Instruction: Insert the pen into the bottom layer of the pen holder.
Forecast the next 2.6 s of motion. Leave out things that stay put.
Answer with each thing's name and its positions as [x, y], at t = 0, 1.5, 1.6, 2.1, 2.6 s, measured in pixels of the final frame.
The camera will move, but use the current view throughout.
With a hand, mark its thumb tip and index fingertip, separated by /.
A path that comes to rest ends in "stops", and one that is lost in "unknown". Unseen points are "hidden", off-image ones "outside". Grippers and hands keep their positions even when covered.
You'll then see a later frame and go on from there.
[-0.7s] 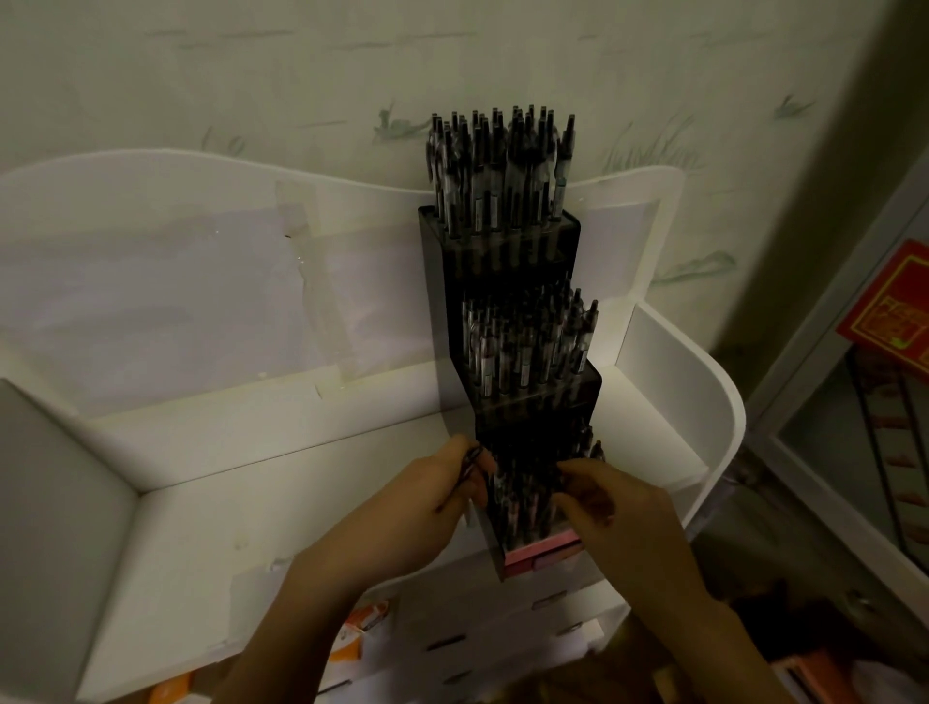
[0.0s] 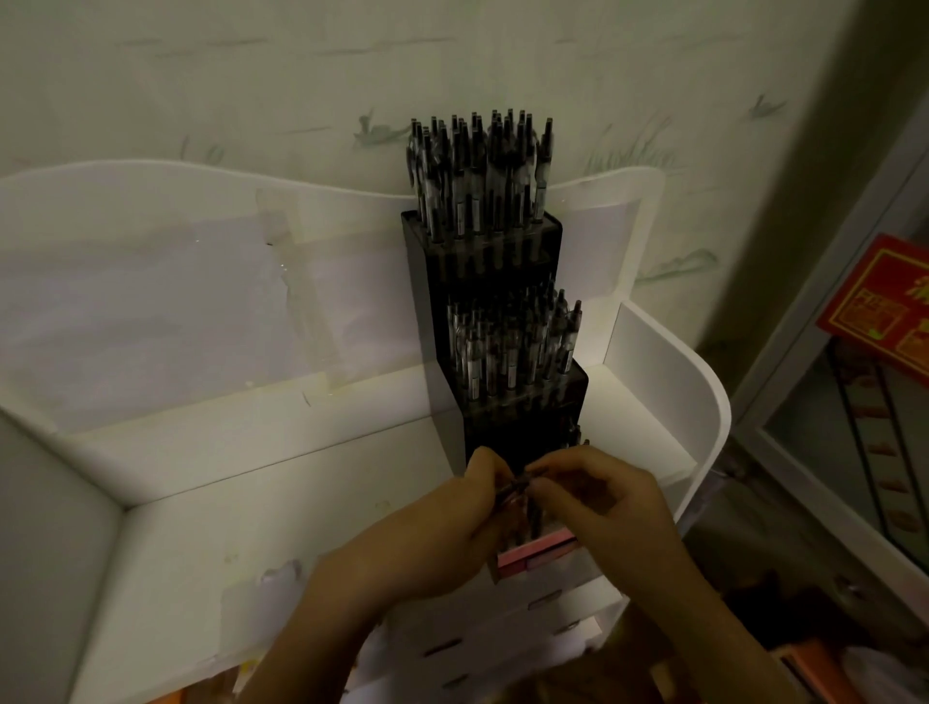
black and clear pen: hidden [500, 461] [511, 465] [556, 454] [614, 453]
left hand: [518, 505]/[516, 493] [499, 476]/[504, 454] [503, 480]/[508, 457] [530, 475]/[533, 454] [529, 455]/[529, 415]
right hand: [536, 486]/[529, 470] [560, 490]/[557, 470] [560, 485]/[562, 457] [605, 451]/[599, 433] [627, 445]/[625, 435]

